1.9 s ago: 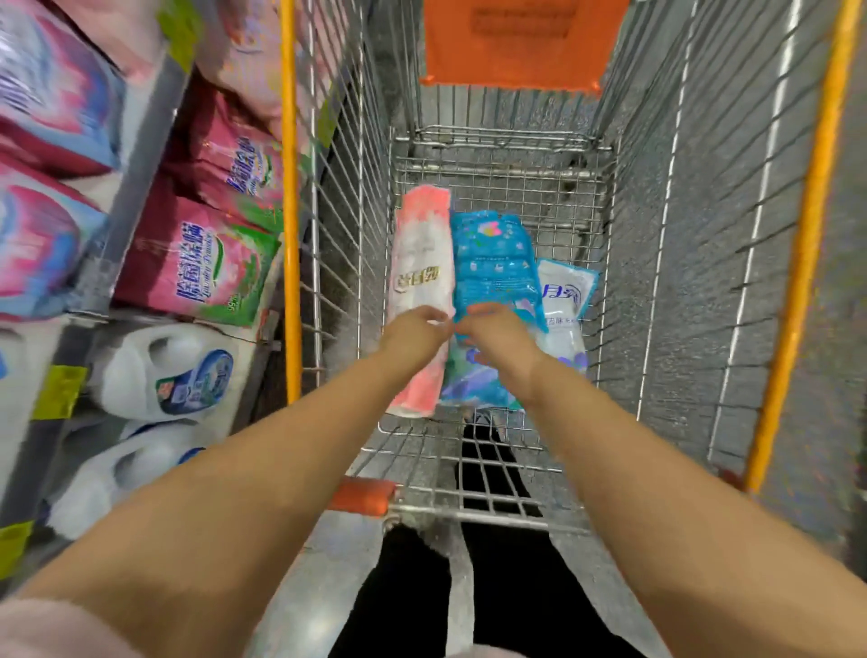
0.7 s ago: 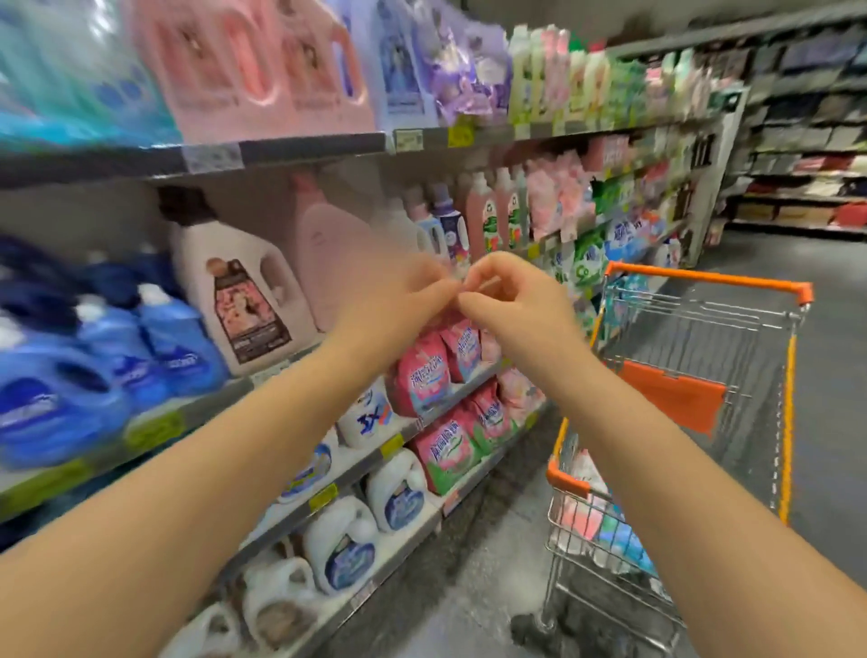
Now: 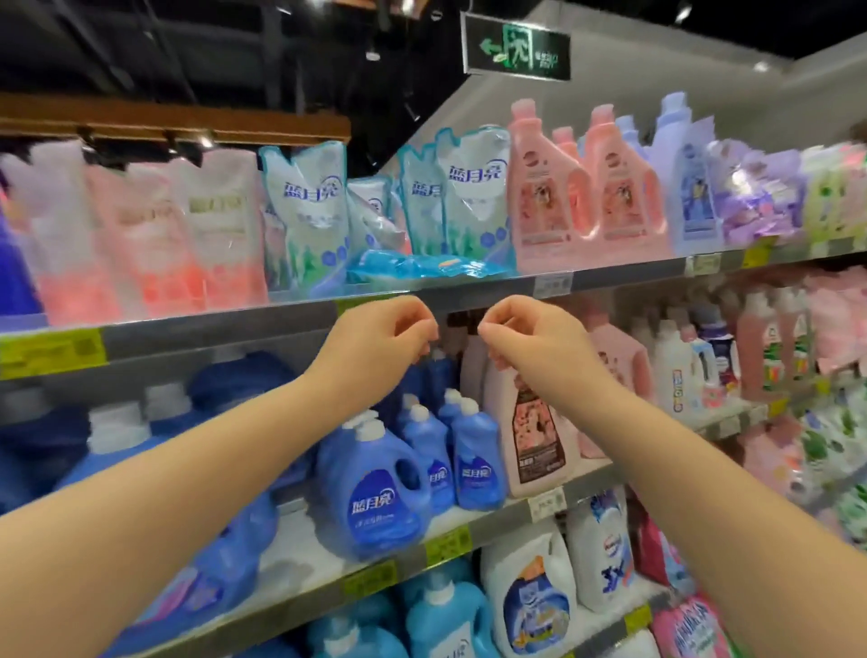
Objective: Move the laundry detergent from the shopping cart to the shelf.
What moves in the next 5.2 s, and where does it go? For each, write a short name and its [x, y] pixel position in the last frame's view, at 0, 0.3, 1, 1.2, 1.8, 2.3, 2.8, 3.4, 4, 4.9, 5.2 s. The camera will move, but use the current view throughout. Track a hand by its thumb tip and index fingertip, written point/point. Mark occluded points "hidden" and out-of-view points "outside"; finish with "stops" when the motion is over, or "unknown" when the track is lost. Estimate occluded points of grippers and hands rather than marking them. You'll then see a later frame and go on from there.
white and blue detergent pouch: [423, 267] [423, 267] [449, 264] [437, 244] [394, 205] [397, 186] [532, 181] outside outside outside outside
left hand: [431, 323]/[437, 340] [399, 264]/[409, 252] [412, 273]/[428, 257] [405, 239]/[411, 230] [373, 181]/[380, 190] [403, 192]/[394, 196] [556, 184]/[541, 189] outside outside outside outside
right hand: [479, 325]/[478, 334] [466, 255]/[466, 246] [448, 251]/[449, 256] [463, 217]/[455, 232] [385, 213]/[416, 187] [401, 189]/[415, 184] [542, 187]/[549, 178] outside outside outside outside

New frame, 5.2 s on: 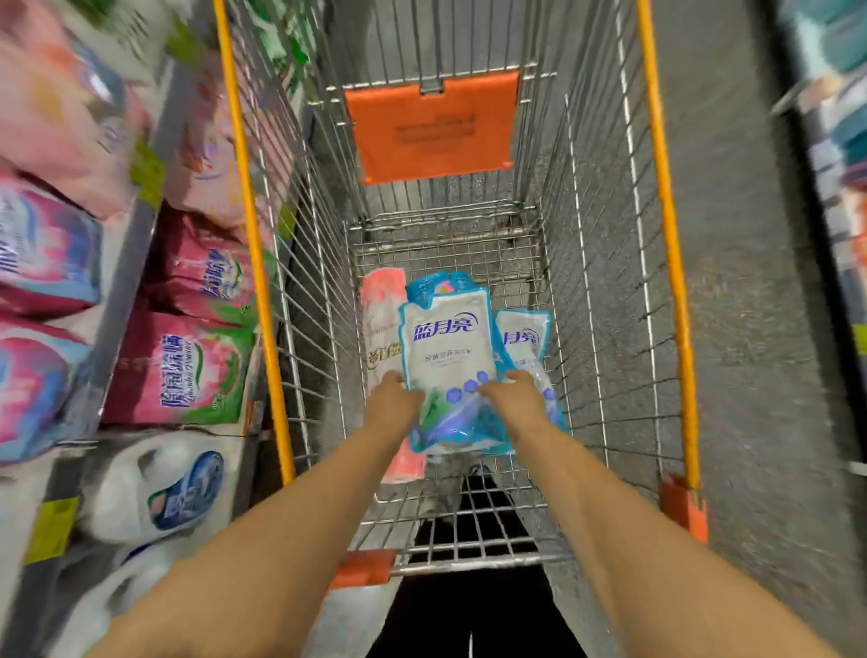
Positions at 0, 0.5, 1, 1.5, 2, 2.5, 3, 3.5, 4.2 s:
white and blue detergent pouch: [451, 366] [432, 364] stops
left hand: [419, 393]/[405, 380] [360, 390]/[388, 406] unknown
right hand: [480, 388]/[500, 378] [408, 405]/[397, 391] unknown

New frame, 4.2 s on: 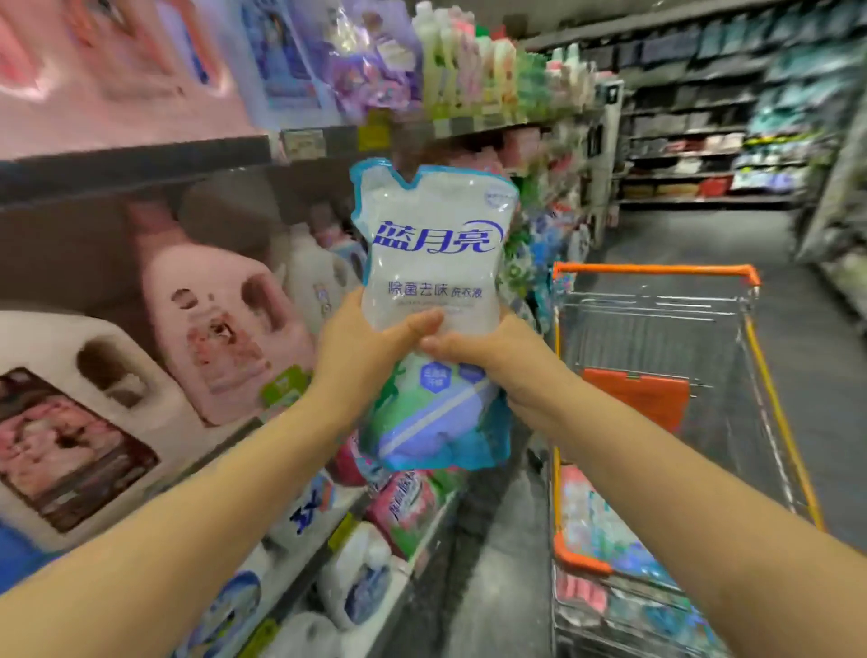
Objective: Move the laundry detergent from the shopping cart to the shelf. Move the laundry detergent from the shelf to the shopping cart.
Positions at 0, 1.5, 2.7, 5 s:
white and blue detergent pouch: [433, 312] [694, 535] [706, 543] [706, 543]
left hand: [440, 323]/[429, 304] [682, 527]/[670, 520] [676, 464]/[644, 449] outside
right hand: [414, 349]/[423, 313] [702, 558]/[704, 577] [650, 464]/[646, 449] outside

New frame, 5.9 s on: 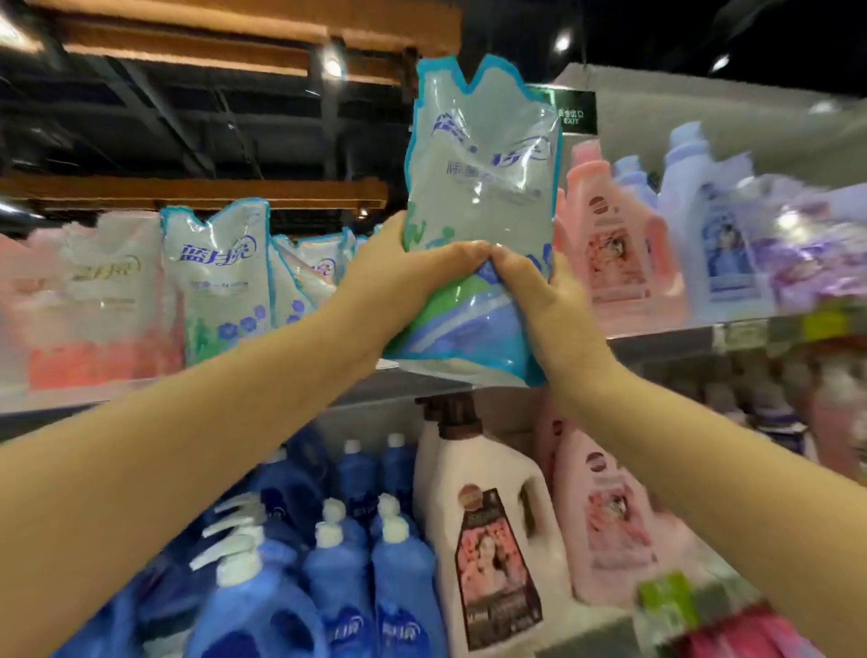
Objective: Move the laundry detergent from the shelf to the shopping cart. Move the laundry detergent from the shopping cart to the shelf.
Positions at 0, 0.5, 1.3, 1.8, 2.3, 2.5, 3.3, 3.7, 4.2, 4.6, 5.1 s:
white and blue detergent pouch: [477, 224] outside hidden hidden outside outside outside stops

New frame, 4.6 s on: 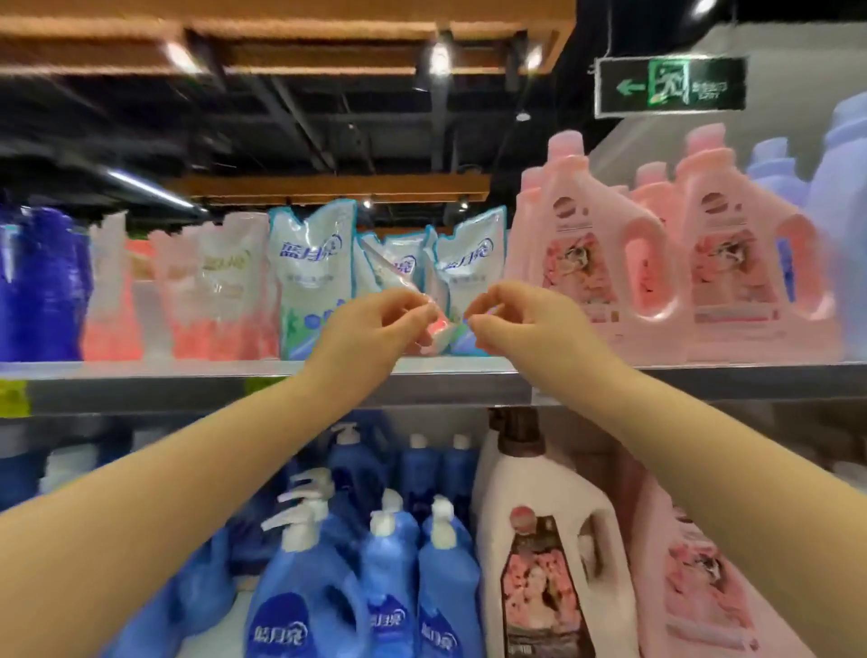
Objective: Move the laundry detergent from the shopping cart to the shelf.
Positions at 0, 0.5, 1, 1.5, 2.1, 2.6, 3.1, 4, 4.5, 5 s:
white and blue detergent pouch: [313, 278] [313, 278] [303, 285] [295, 281] [314, 224] outside hidden hidden hidden hidden
left hand: [431, 309]/[443, 324] [329, 315]/[316, 285] [306, 325]/[285, 282] [303, 322]/[290, 265] [323, 287]/[316, 209] outside/[864, 252] unknown
right hand: [466, 320]/[462, 326] [327, 311]/[342, 297] [309, 319]/[339, 287] [286, 316]/[327, 283] [323, 278]/[366, 227] outside unknown

